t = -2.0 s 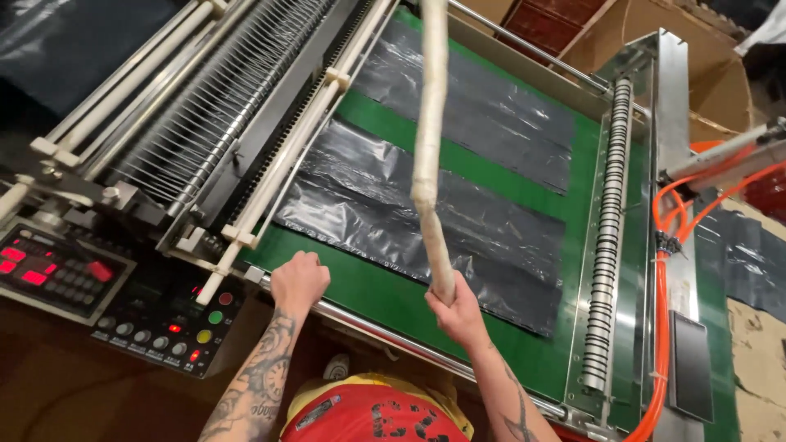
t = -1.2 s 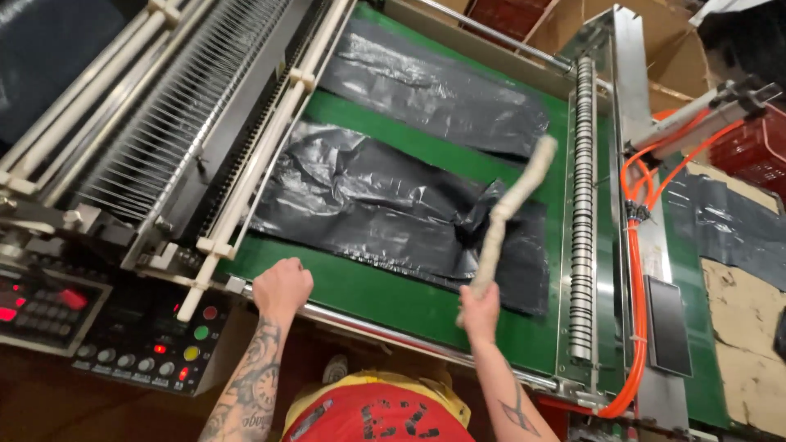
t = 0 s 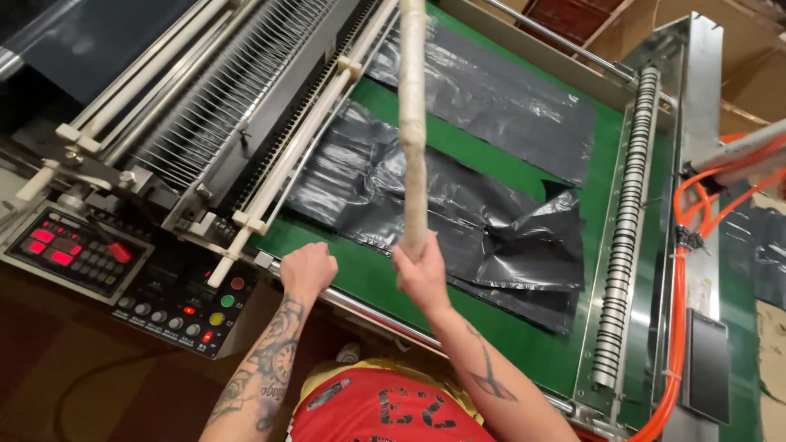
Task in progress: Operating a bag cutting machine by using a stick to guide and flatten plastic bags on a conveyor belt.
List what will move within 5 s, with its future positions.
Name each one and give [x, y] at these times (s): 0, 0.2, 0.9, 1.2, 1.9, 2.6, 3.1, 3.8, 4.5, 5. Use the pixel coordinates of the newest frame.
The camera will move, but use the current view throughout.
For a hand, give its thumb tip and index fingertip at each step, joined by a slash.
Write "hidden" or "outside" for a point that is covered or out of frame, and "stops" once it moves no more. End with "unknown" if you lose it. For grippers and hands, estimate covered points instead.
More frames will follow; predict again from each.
bent white tape-wrapped stick: [413, 129] [430, 134] [539, 223] [457, 169] [430, 141] [549, 217] [427, 135] [527, 208] [607, 251] [523, 217]
left hand: [324, 263]/[323, 266] [324, 263]/[322, 265] [323, 261]/[323, 266] [322, 262]/[321, 267] [323, 262]/[320, 264] [322, 262]/[321, 264] [321, 264]/[320, 265] [320, 260]/[320, 265] [513, 222]/[500, 233] [487, 338]/[477, 326]
right hand: [395, 251]/[407, 239] [401, 236]/[411, 230] [483, 303]/[499, 288] [431, 286]/[442, 276] [404, 243]/[415, 236] [487, 287]/[496, 274] [411, 273]/[422, 251] [479, 278]/[497, 273] [508, 369]/[521, 366] [482, 356]/[495, 339]

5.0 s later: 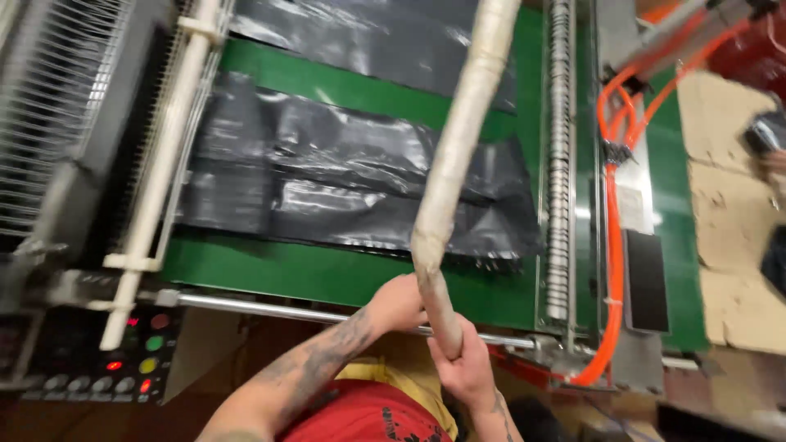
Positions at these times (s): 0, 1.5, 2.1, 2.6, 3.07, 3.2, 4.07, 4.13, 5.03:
bent white tape-wrapped stick: [447, 178] [495, 200] [429, 123] [477, 166] [385, 160] [374, 149] [302, 167] [297, 158] [317, 185]
left hand: [441, 309]/[429, 296] [488, 257]/[493, 243] [294, 284]/[271, 300] [291, 282]/[276, 297] [291, 273]/[281, 291] [296, 270]/[283, 287] [267, 242]/[285, 235] [278, 250]/[289, 233] [275, 278]/[260, 267]
right hand: [432, 338]/[444, 316] [462, 368]/[483, 352] [407, 231]/[425, 222] [455, 245]/[455, 243] [369, 294]/[377, 291] [364, 298]/[372, 295] [448, 273]/[469, 261] [452, 282]/[467, 274] unknown

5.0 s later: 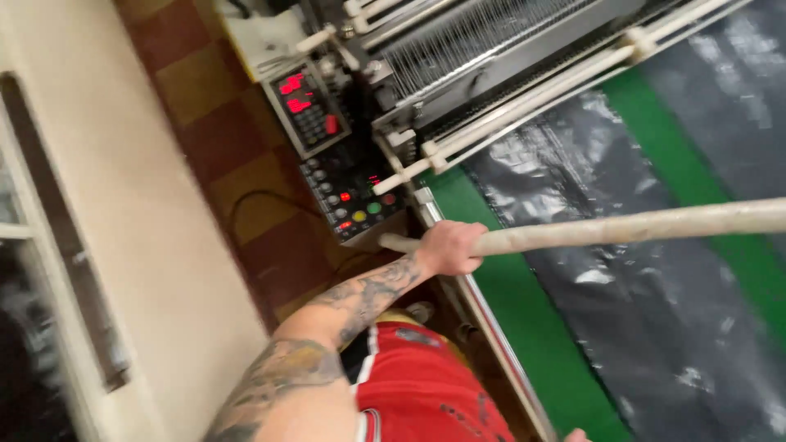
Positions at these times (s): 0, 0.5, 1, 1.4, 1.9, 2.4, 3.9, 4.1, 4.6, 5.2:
bent white tape-wrapped stick: [589, 232] [587, 227] [583, 232] [575, 229] [558, 146] [679, 171] [568, 273] [546, 258] [620, 146] [747, 329]
left hand: [479, 257]/[480, 240] [464, 254]/[466, 238] [468, 256]/[468, 242] [475, 256]/[471, 241] [513, 207]/[508, 174] [660, 196]/[657, 172] [501, 300]/[508, 277] [509, 271]/[516, 245] [603, 177]/[606, 139] [746, 345]/[740, 326]

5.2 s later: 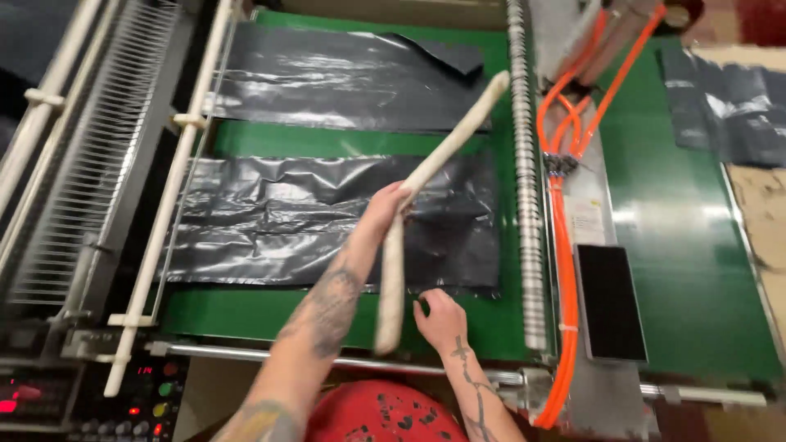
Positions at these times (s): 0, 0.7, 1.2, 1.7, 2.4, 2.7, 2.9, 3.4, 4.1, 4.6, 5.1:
bent white tape-wrapped stick: [411, 187] [220, 210] [305, 168] [394, 201] [198, 224] [226, 171] [316, 173] [374, 198] [185, 218] [332, 176] [381, 194]
left hand: [417, 196]/[413, 187] [235, 277]/[208, 255] [316, 183]/[299, 167] [398, 210]/[384, 188] [215, 277]/[187, 259] [243, 210]/[218, 190] [325, 190]/[313, 176] [379, 214]/[370, 195] [210, 272]/[175, 259] [322, 188]/[320, 184] [385, 205]/[377, 194]

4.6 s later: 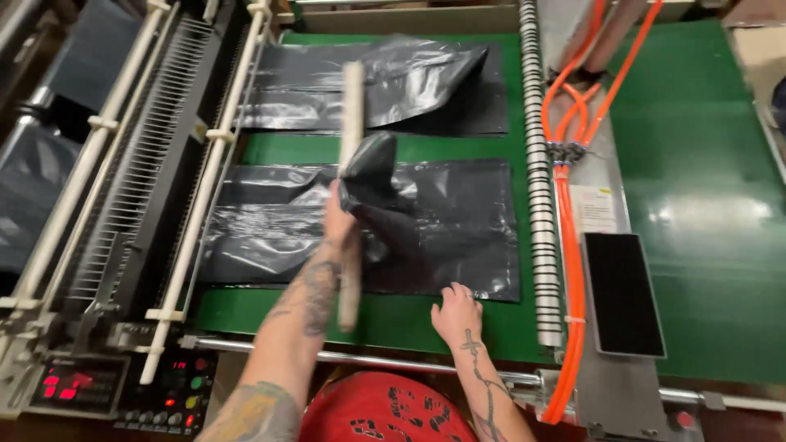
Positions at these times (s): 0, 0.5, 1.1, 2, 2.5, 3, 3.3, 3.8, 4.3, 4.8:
bent white tape-wrapped stick: [349, 172] [396, 188] [231, 213] [435, 173] [293, 245] [214, 200] [344, 170] [411, 197] [239, 229] [234, 173]
left hand: [338, 183]/[338, 180] [399, 197]/[393, 188] [245, 276]/[219, 259] [436, 180]/[432, 172] [283, 308]/[266, 282] [231, 238]/[206, 224] [361, 183]/[340, 169] [410, 210]/[407, 195] [253, 287]/[227, 269] [256, 211]/[231, 197]
right hand: [436, 306]/[444, 294] [433, 302]/[435, 289] [432, 306]/[440, 291] [428, 303]/[431, 290] [430, 315]/[442, 289] [433, 312]/[439, 293] [439, 308]/[441, 293] [439, 303]/[442, 300] [432, 297]/[448, 279] [429, 307]/[443, 284]

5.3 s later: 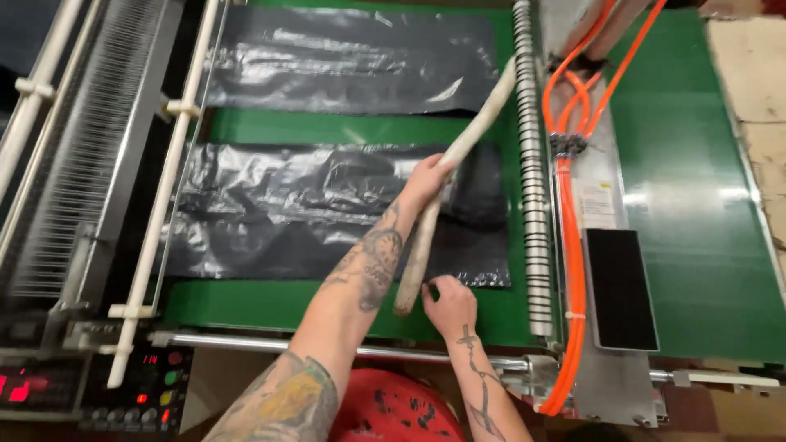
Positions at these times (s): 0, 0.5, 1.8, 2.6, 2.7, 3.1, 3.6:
bent white tape-wrapped stick: [450, 161] [284, 237] [426, 163] [174, 217] [176, 200] [363, 148] [412, 159]
left hand: [453, 162]/[446, 156] [280, 295]/[263, 270] [422, 169]/[423, 161] [205, 281]/[172, 266] [200, 258]/[170, 241] [366, 168]/[363, 158] [408, 164]/[411, 173]
right hand: [424, 289]/[432, 282] [422, 296]/[432, 278] [423, 340]/[432, 342] [422, 336]/[432, 353] [423, 336]/[433, 351] [424, 336]/[433, 355] [428, 345]/[434, 349]

